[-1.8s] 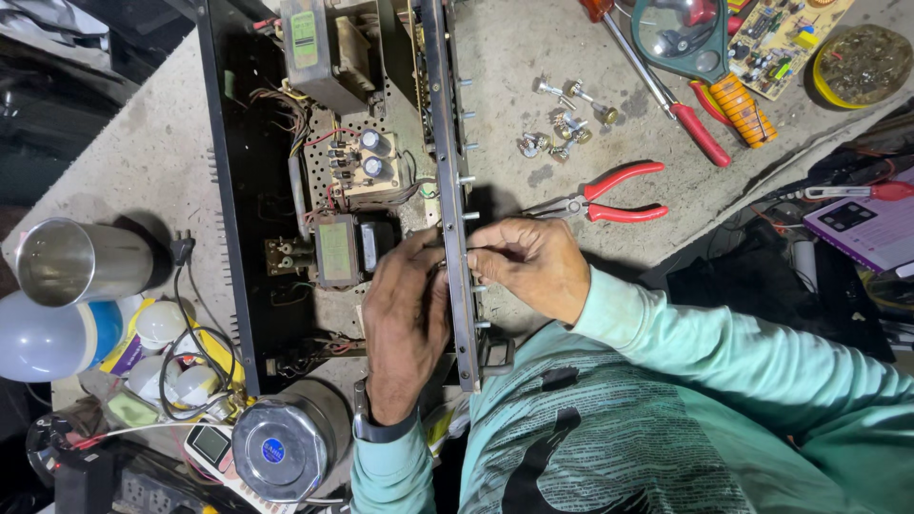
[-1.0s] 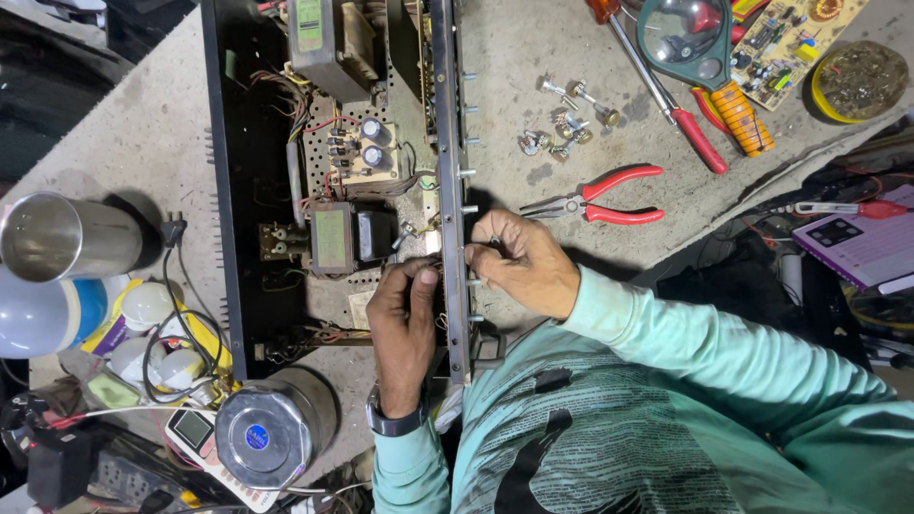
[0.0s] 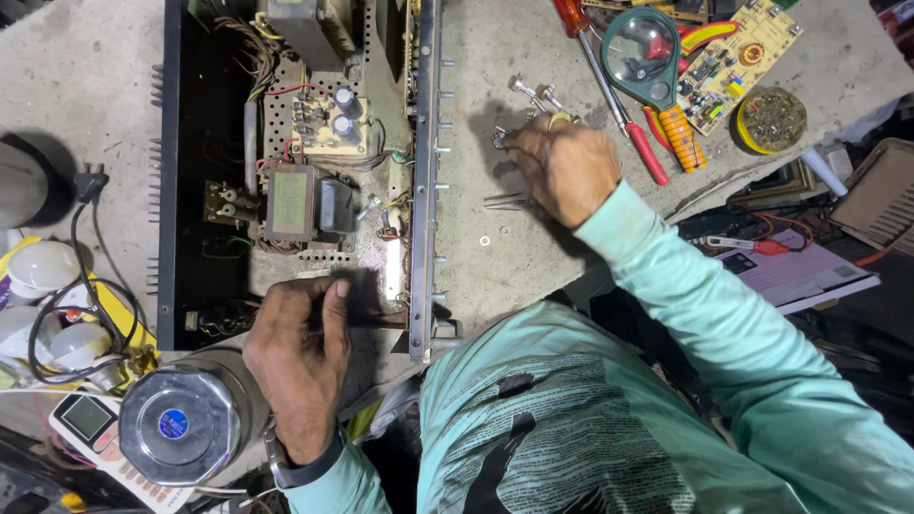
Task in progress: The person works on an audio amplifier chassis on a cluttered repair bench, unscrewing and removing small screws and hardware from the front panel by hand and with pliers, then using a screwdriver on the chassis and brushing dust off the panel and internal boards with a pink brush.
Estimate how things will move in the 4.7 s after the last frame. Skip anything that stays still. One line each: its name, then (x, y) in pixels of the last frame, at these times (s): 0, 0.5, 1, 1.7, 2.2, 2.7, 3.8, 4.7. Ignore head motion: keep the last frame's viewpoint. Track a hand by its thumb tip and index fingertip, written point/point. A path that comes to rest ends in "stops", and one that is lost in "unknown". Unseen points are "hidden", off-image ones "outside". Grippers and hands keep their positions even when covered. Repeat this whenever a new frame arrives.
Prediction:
silver potentiometer: hidden hidden (507, 120) (435, 214) (409, 216) (442, 224) hidden (495, 224)
small metal washer: (484, 240) (484, 240) (484, 240) (484, 240) (484, 240) (484, 240) (484, 240) (469, 221)
left hand: (340, 286)/(325, 285) (357, 281)/(345, 279) (362, 237)/(351, 210) (447, 277)/(417, 178) (413, 223)/(400, 194) (450, 235)/(441, 212) (463, 238)/(473, 203) (494, 268)/(450, 193)
right hand: (523, 161)/(517, 148) (531, 153)/(537, 107) (512, 147)/(505, 106) (424, 237)/(461, 209) (533, 173)/(536, 145) (553, 238)/(556, 217) (558, 250)/(557, 238) (496, 226)/(492, 217)

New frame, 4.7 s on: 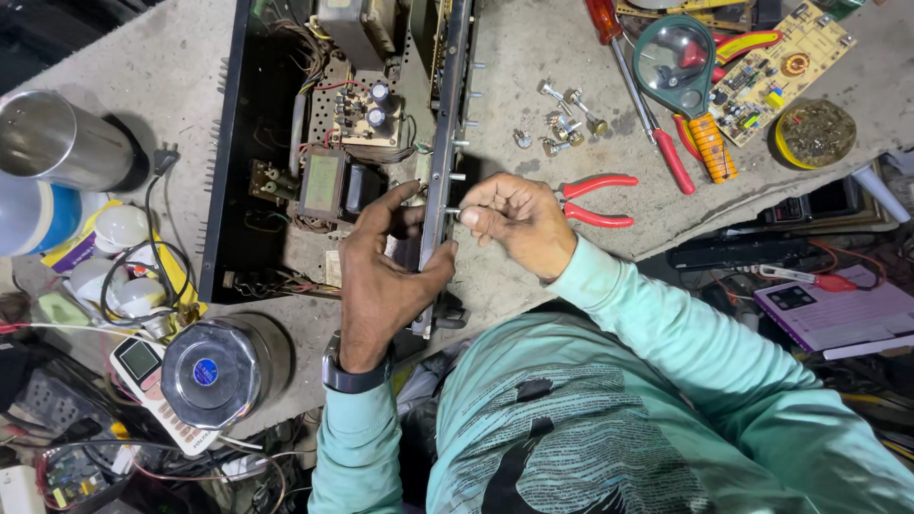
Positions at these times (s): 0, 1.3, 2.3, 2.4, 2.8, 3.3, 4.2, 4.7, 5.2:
right hand: (469, 216)/(467, 208) (452, 223)/(446, 210) (476, 219)/(479, 212) (466, 225)/(467, 215) (463, 226)/(465, 207) (464, 219)/(465, 204) (455, 215)/(461, 206) (450, 206)/(461, 223) (458, 210)/(461, 211)

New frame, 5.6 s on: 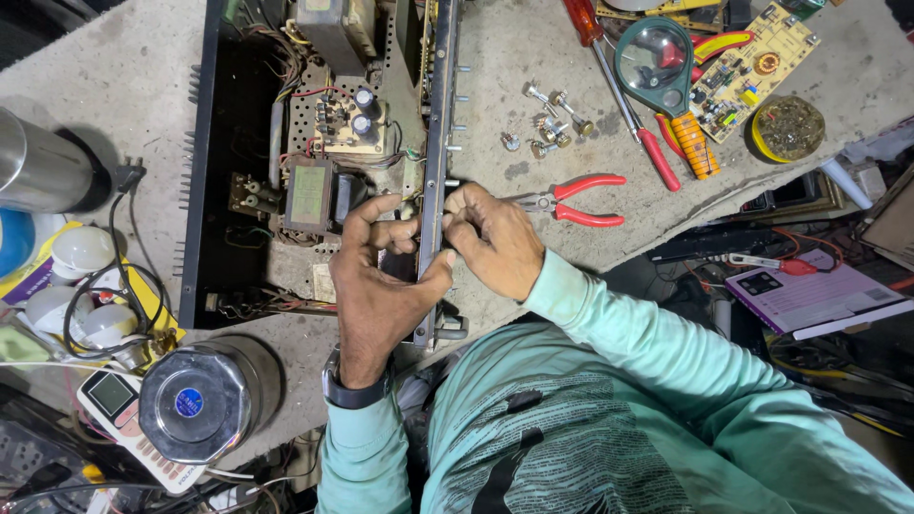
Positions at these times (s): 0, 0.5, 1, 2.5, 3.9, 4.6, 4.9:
left hand: (444, 256)/(395, 196) (445, 258)/(398, 199) (443, 262)/(402, 206) (424, 229)/(433, 206) (427, 231)/(437, 209) (433, 233)/(440, 202) (435, 234)/(443, 202)
right hand: (457, 221)/(456, 218) (450, 219)/(444, 222) (450, 213)/(444, 216) (454, 231)/(455, 208) (443, 228)/(442, 231) (462, 231)/(463, 218) (458, 232)/(460, 217)

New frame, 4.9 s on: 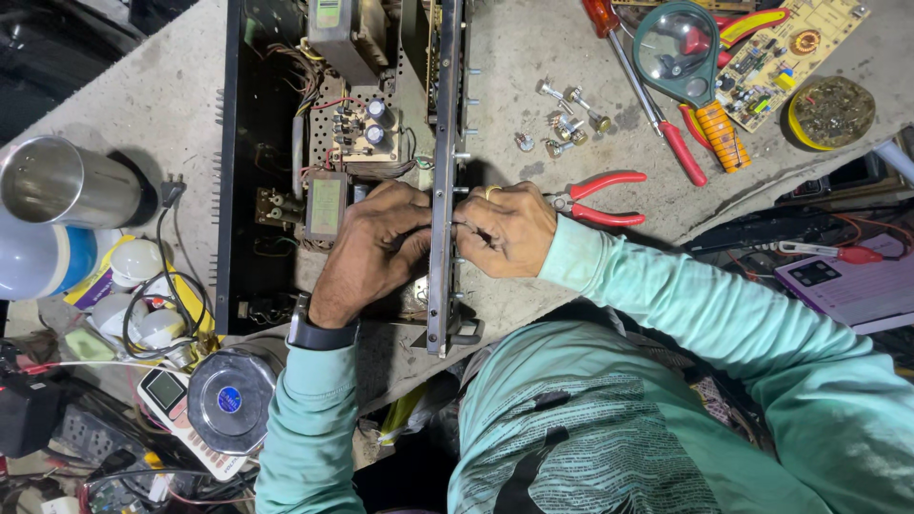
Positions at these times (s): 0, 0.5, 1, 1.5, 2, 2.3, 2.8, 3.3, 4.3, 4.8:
red-handled long-nose pliers: (573, 200) (573, 200) (573, 200) (573, 200) (574, 207) (581, 210) (549, 252) (549, 234) (523, 231) (528, 230)
right hand: (464, 238)/(465, 223) (457, 223)/(458, 237) (468, 244)/(468, 225) (458, 226)/(456, 229) (592, 248)/(601, 181) (592, 237)/(599, 210) (592, 315)/(537, 257) (585, 267)/(555, 218) (558, 252)/(537, 205) (570, 269)/(523, 237)

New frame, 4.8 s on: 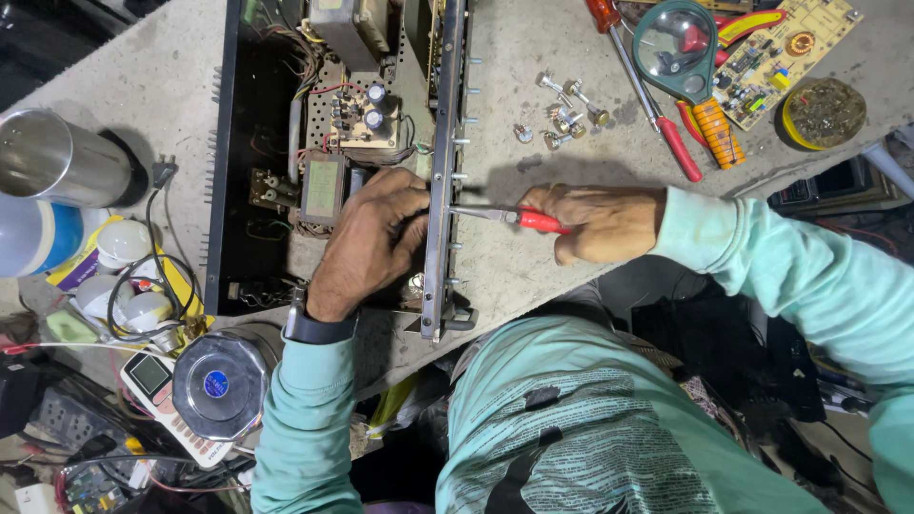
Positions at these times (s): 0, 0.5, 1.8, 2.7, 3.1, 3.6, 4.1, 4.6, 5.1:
red-handled long-nose pliers: (521, 217) (520, 217) (514, 213) (515, 213) (512, 213) (512, 218) (552, 205) (567, 187) (567, 187)
left hand: (435, 224)/(441, 200) (433, 223)/(439, 202) (433, 222)/(437, 198) (430, 220)/(436, 200) (422, 220)/(429, 195) (420, 217)/(429, 194) (421, 219)/(428, 193) (421, 216)/(426, 200) (416, 221)/(417, 192)
right hand: (562, 257)/(516, 224) (552, 261)/(532, 186) (545, 221)/(526, 172) (546, 239)/(531, 187) (533, 233)/(517, 179) (533, 231)/(515, 186) (561, 230)/(557, 186) (457, 219)/(461, 214) (451, 218)/(451, 205)

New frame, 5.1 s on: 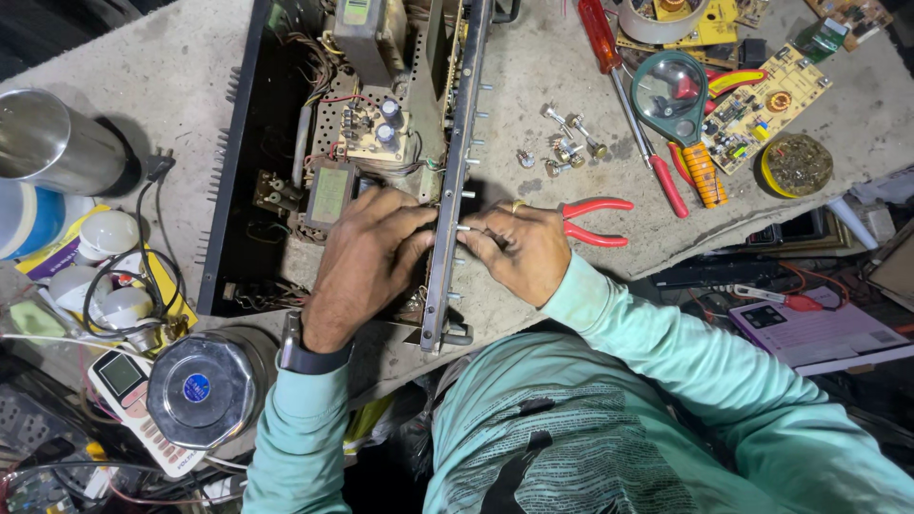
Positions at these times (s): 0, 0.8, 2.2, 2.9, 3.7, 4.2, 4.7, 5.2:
red-handled long-nose pliers: (567, 218) (567, 218) (566, 227) (578, 216) (545, 220) (555, 199) stops
silver potentiometer: (463, 228) (469, 207) stops
silver potentiometer: hidden hidden (498, 214) (488, 217) (475, 236) (460, 244) (452, 252) (449, 251)
left hand: (431, 239)/(434, 210) (369, 258)/(367, 243) (470, 224)/(482, 191) (456, 236)/(478, 202) (448, 247)/(451, 220) (433, 256)/(432, 227) (428, 262)/(430, 234) (426, 263)/(431, 236)
right hand: (463, 238)/(463, 225) (594, 139)/(596, 127) (593, 244)/(573, 254) (576, 218)/(565, 258) (570, 253)/(556, 202) (505, 238)/(507, 210) (455, 266)/(451, 254) (448, 254)/(452, 257)

